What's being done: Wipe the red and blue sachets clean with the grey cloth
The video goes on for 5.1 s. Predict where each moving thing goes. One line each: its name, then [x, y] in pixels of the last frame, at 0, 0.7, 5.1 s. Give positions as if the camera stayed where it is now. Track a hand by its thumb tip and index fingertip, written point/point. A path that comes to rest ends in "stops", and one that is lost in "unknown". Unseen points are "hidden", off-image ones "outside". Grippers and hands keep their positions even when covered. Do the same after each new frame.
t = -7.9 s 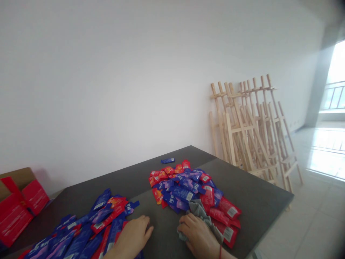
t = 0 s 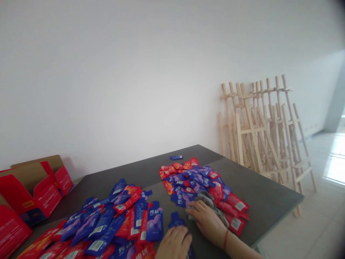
blue sachet: hidden [152, 224] [158, 230]
blue sachet: hidden [180, 200] [179, 230]
right hand: [200, 220]/[185, 211] [196, 227]/[184, 219] [193, 218]/[186, 217]

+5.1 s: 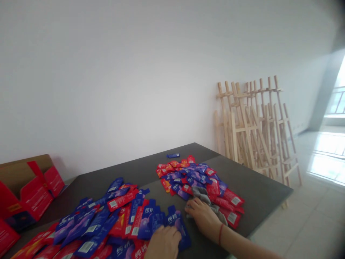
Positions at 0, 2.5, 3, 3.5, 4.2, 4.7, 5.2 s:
grey cloth: [206, 203] [197, 203] [205, 217] [209, 205] [206, 210] [209, 214] [208, 211]
blue sachet: [177, 227] hidden hidden [181, 225] [146, 217] [147, 218] [141, 215]
right hand: [191, 214]/[184, 213] [178, 216]/[173, 215] [190, 250]/[184, 242] [193, 209]/[185, 207] [190, 230]/[183, 222] [193, 239]/[185, 228] [196, 236]/[184, 224]

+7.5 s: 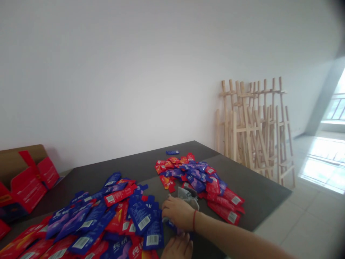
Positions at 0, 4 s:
grey cloth: [186, 199] [197, 200]
right hand: [167, 219]/[164, 219] [182, 213]/[175, 210]

